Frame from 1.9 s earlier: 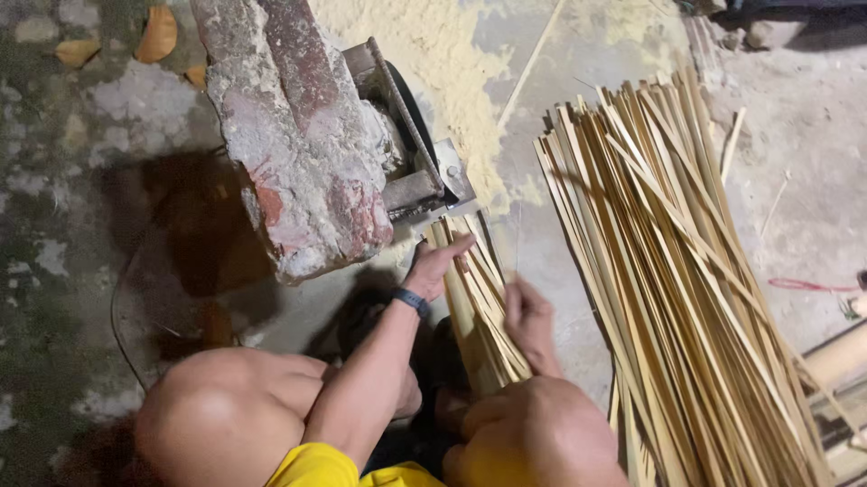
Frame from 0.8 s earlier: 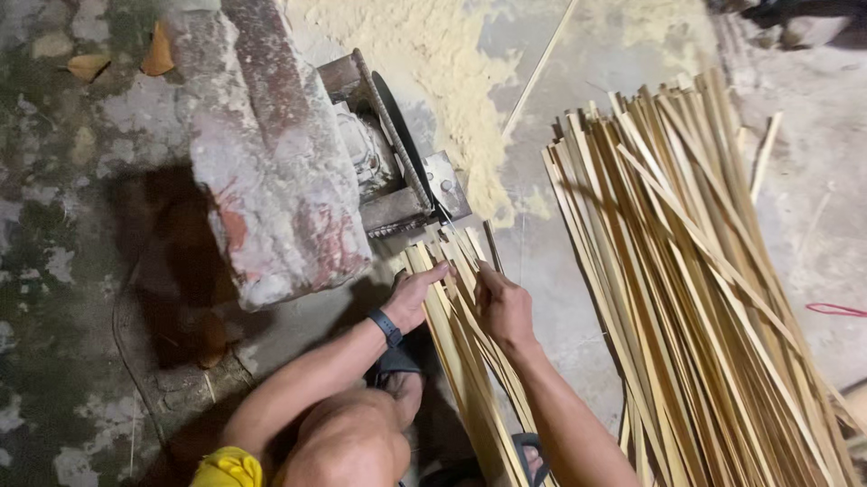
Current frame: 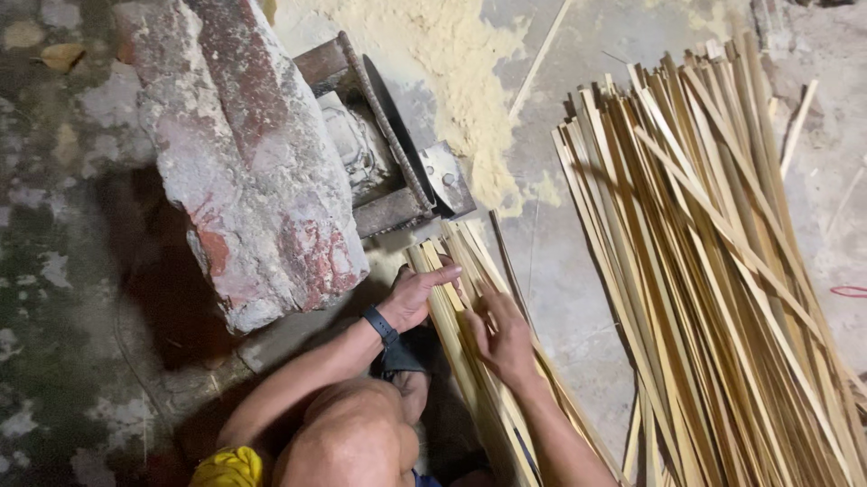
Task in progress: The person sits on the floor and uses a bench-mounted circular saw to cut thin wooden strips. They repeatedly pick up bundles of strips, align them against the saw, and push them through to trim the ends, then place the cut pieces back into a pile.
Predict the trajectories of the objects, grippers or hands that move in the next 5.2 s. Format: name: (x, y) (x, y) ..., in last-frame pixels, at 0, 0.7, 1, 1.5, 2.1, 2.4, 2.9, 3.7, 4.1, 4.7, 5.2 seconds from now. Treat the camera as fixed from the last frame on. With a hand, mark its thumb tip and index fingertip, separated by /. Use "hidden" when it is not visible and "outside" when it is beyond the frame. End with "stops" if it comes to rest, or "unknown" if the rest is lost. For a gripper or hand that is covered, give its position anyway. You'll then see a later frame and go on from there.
bundle of thin bamboo strips: (477, 372) (471, 368) (469, 364) (470, 358) (477, 357) (480, 360) (480, 359) (470, 352) (478, 351) (474, 355) (477, 360)
left hand: (455, 270)/(457, 266) (452, 274)/(457, 260) (450, 262)/(456, 262) (455, 274)/(460, 257) (448, 269)/(458, 256) (456, 270)/(465, 259) (458, 273)/(472, 262) (439, 248)/(447, 241) (451, 262)/(453, 255) (449, 261)/(456, 259) (447, 267)/(454, 267)
right hand: (478, 312)/(486, 282) (474, 267)/(470, 236) (482, 271)/(477, 244) (481, 277)/(475, 255) (487, 300)/(496, 274) (475, 309)/(481, 292) (479, 306)/(481, 296) (468, 246)/(467, 251) (497, 280)/(491, 272) (500, 290)/(490, 284) (483, 294)/(480, 285)

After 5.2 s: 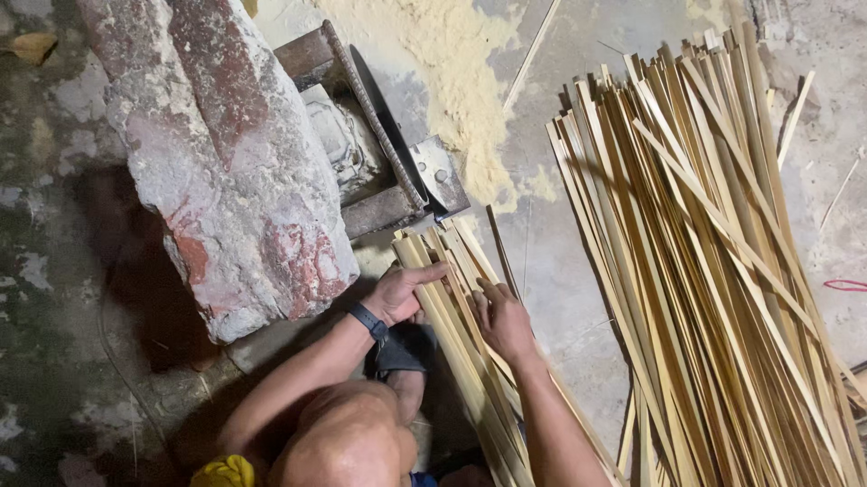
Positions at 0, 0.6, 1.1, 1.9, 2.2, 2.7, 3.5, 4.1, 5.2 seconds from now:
bundle of thin bamboo strips: (471, 363) (471, 361) (469, 362) (469, 360) (463, 359) (470, 361) (467, 362) (472, 365) (501, 371)
left hand: (439, 269)/(447, 269) (440, 275)/(448, 265) (443, 273)/(445, 271) (442, 264)/(447, 260) (437, 262)/(440, 256) (441, 259)/(445, 250) (445, 266)/(449, 255) (436, 285)/(449, 258) (489, 354)/(483, 346)
right hand: (477, 296)/(474, 286) (463, 261)/(463, 255) (488, 286)/(482, 281) (475, 271)/(470, 262) (450, 251)/(450, 255) (473, 295)/(467, 278) (477, 305)/(478, 287) (464, 268)/(462, 266) (472, 345)/(473, 330)

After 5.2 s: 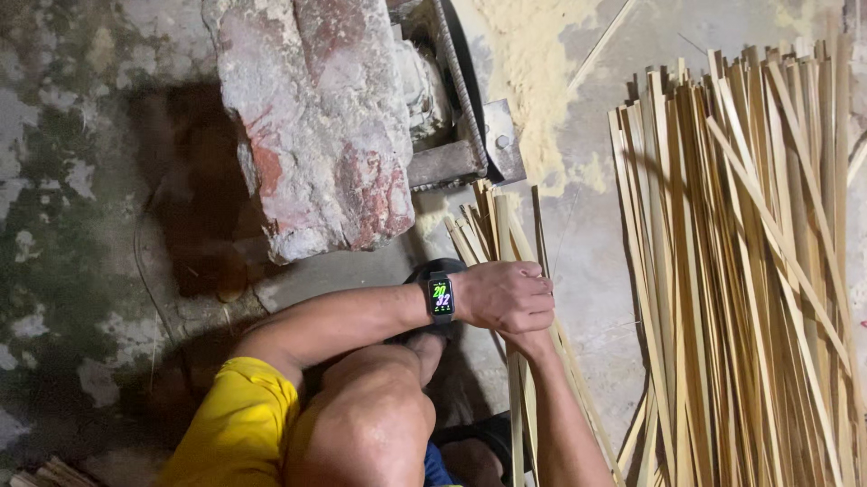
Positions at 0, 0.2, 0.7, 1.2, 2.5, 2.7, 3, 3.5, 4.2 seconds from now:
bundle of thin bamboo strips: (520, 349) (521, 348) (502, 332) (505, 319) stops
left hand: (532, 322)/(528, 313) (539, 314)/(534, 310) (499, 236)/(502, 224) (489, 212)/(495, 210) (489, 216)/(483, 213) (492, 213)/(493, 213) (488, 219)/(494, 207) (490, 216)/(490, 212) (487, 231)/(492, 214)
right hand: (494, 319)/(497, 305) (495, 313)/(499, 300) (496, 283)/(512, 267) (516, 264)/(520, 259) (521, 230)/(518, 211) (527, 266)/(530, 246) (521, 240)/(517, 219) (534, 253)/(537, 232) (512, 235)/(513, 203)

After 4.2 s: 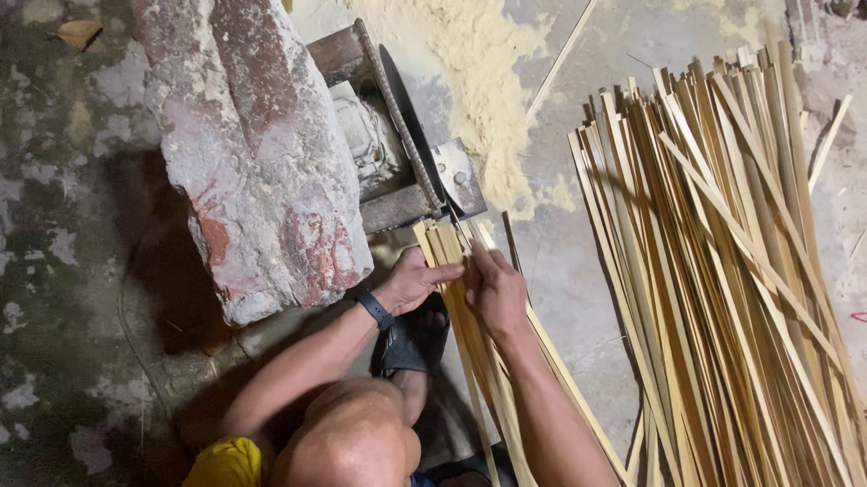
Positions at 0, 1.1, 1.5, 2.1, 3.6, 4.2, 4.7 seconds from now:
right hand: (477, 274)/(474, 243) (465, 305)/(472, 298) (478, 297)/(474, 288) (472, 270)/(470, 234) (495, 298)/(494, 274) (470, 270)/(470, 238) (485, 291)/(477, 274)

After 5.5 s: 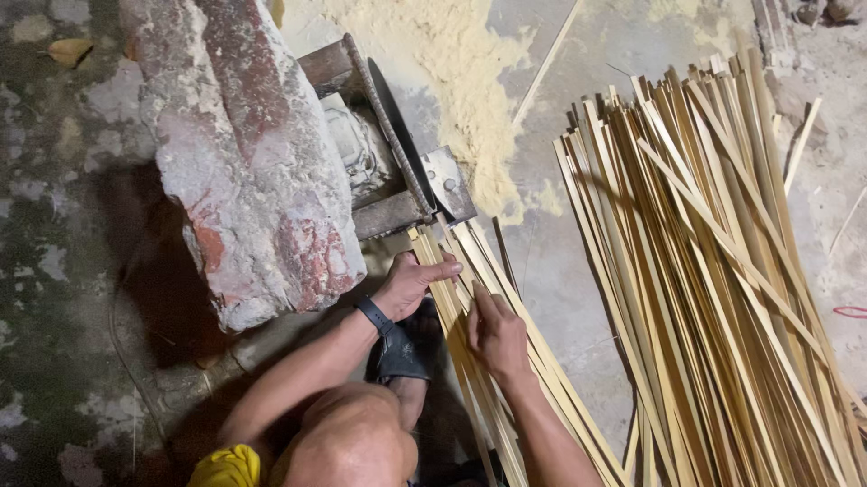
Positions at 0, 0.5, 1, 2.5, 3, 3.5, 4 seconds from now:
right hand: (474, 305)/(471, 282) (473, 279)/(471, 260) (477, 310)/(476, 300) (476, 307)/(479, 284) (464, 269)/(460, 248) (472, 295)/(467, 269) (483, 289)/(483, 272)

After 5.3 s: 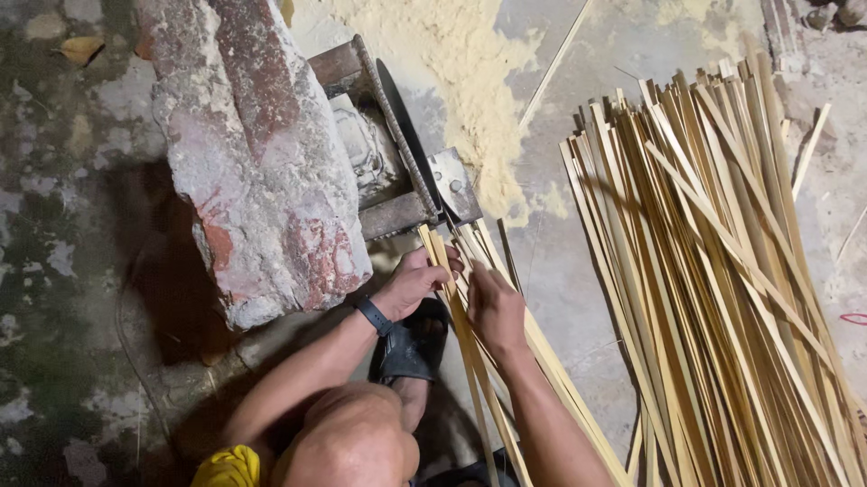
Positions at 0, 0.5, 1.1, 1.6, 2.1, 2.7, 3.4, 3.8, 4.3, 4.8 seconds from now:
bundle of thin bamboo strips: (477, 363) (477, 362) (481, 361) (476, 359) (480, 360) (477, 358) (498, 355) hidden hidden hidden
small stack of trimmed bamboo strips: (547, 365) (547, 365) (547, 365) (547, 365) (547, 365) (547, 365) (547, 365) (547, 365) (564, 406) (590, 463)
left hand: (450, 274)/(456, 258) (454, 274)/(454, 260) (452, 272)/(456, 262) (455, 265)/(458, 260) (451, 274)/(454, 266) (454, 276)/(458, 264) (457, 260)/(463, 257) (447, 269)/(448, 264) (488, 377)/(517, 342) (510, 361)/(517, 355)
right hand: (476, 286)/(473, 262) (482, 306)/(487, 283) (473, 275)/(469, 246) (470, 312)/(469, 298) (470, 271)/(466, 245) (477, 292)/(474, 268) (482, 309)/(479, 291) (472, 274)/(466, 256) (490, 398)/(547, 341) (516, 400)/(541, 380)

